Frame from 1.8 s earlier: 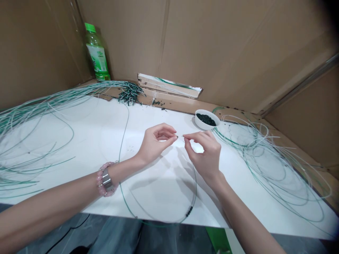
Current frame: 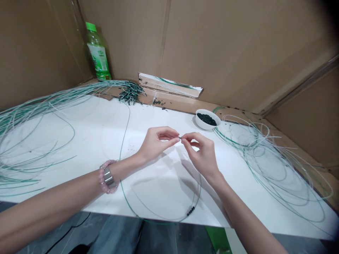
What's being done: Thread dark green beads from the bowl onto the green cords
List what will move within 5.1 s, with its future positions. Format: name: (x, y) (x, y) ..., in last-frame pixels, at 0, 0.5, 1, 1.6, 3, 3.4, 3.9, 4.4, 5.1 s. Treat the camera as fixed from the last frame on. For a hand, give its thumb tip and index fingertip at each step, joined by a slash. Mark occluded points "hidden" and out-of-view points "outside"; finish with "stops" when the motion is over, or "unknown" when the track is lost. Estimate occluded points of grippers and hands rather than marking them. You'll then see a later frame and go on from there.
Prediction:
green cord with dark beads: (160, 224) (160, 224) (160, 218) (159, 211) (160, 213) (163, 215) (170, 195) (168, 198) (160, 219)
left hand: (180, 139)/(179, 137) (178, 138)/(178, 143) (174, 133)/(173, 139) (167, 125)/(166, 130) (173, 132)/(172, 138) (181, 132)/(179, 139) (197, 137)/(198, 138) (197, 133)/(195, 135) (185, 138)/(184, 136)
right hand: (184, 140)/(181, 141) (182, 140)/(179, 140) (184, 141)/(183, 143) (182, 139)/(181, 144) (185, 135)/(180, 136) (189, 134)/(186, 137) (225, 120)/(220, 123) (212, 123)/(210, 125) (191, 137)/(191, 139)

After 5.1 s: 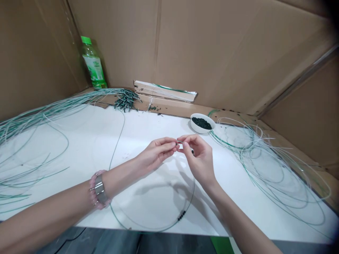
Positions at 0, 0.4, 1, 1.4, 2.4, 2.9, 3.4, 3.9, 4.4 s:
green cord with dark beads: (152, 231) (152, 233) (151, 234) (150, 235) (150, 235) (148, 232) (148, 239) stops
left hand: (177, 145)/(177, 142) (177, 144)/(174, 139) (177, 145)/(173, 138) (177, 146)/(173, 140) (177, 146)/(172, 140) (174, 143)/(166, 138) stops
right hand: (183, 143)/(183, 145) (182, 145)/(184, 148) (181, 146)/(183, 148) (181, 146)/(183, 148) (178, 147)/(177, 147) (184, 143)/(180, 143) (184, 145)/(179, 148) (183, 146)/(177, 148) (178, 146)/(173, 146)

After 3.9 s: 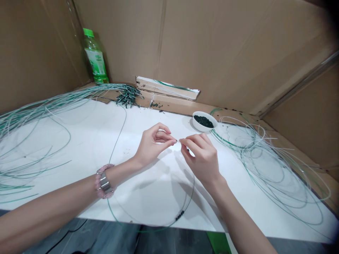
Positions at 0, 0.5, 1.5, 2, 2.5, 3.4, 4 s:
green cord with dark beads: (150, 231) (149, 233) (148, 228) (166, 200) (168, 212) (158, 233) (158, 234)
left hand: (176, 142)/(169, 135) (176, 140)/(169, 136) (177, 135)/(171, 131) (194, 141)/(196, 140) (191, 140)/(189, 140) (182, 145)/(177, 145) (182, 147)/(178, 144)
right hand: (185, 143)/(179, 145) (180, 143)/(175, 142) (185, 140)/(182, 142) (230, 121)/(224, 123) (210, 128)/(206, 131) (183, 147)/(186, 148) (182, 148)/(183, 149)

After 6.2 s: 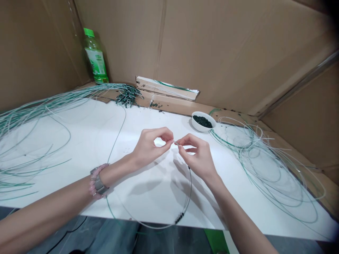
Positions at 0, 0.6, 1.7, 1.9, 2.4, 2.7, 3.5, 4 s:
green cord with dark beads: (148, 234) (144, 230) (141, 226) (141, 227) (139, 228) (139, 217) (141, 224) (141, 206)
left hand: (172, 140)/(172, 143) (169, 137)/(168, 136) (165, 131)/(159, 129) (168, 133)/(162, 131) (168, 131)/(161, 129) (172, 137)/(163, 133) (181, 147)/(173, 144) (186, 160)/(185, 178)
right hand: (180, 147)/(179, 147) (177, 145)/(175, 149) (176, 145)/(175, 150) (175, 142)/(173, 144) (176, 142)/(175, 143) (183, 135)/(181, 136) (185, 133)/(184, 133) (200, 127)/(200, 128)

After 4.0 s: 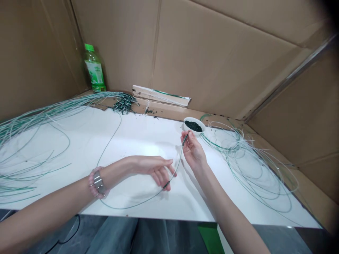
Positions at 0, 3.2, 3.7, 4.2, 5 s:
green cord with dark beads: (137, 205) (69, 94) hidden hidden hidden
left hand: (176, 160)/(177, 177) (59, 104)/(53, 95) (52, 140)/(49, 143) (23, 131)/(32, 128) (215, 146)/(212, 145)
right hand: (188, 132)/(189, 132) (118, 92)/(121, 88) (87, 121)/(89, 117) (81, 120)/(85, 116) (235, 163)/(235, 161)

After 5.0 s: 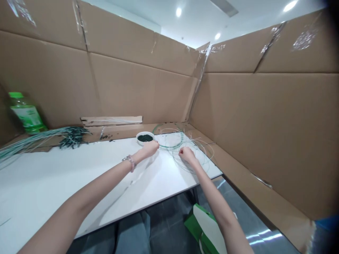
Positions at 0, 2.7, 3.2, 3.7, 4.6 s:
pale green cord: (183, 152) hidden hidden (164, 106) (103, 153)
left hand: (159, 148)/(159, 148) (190, 159)/(192, 149) (187, 157)/(188, 151) outside (94, 122)/(101, 126)

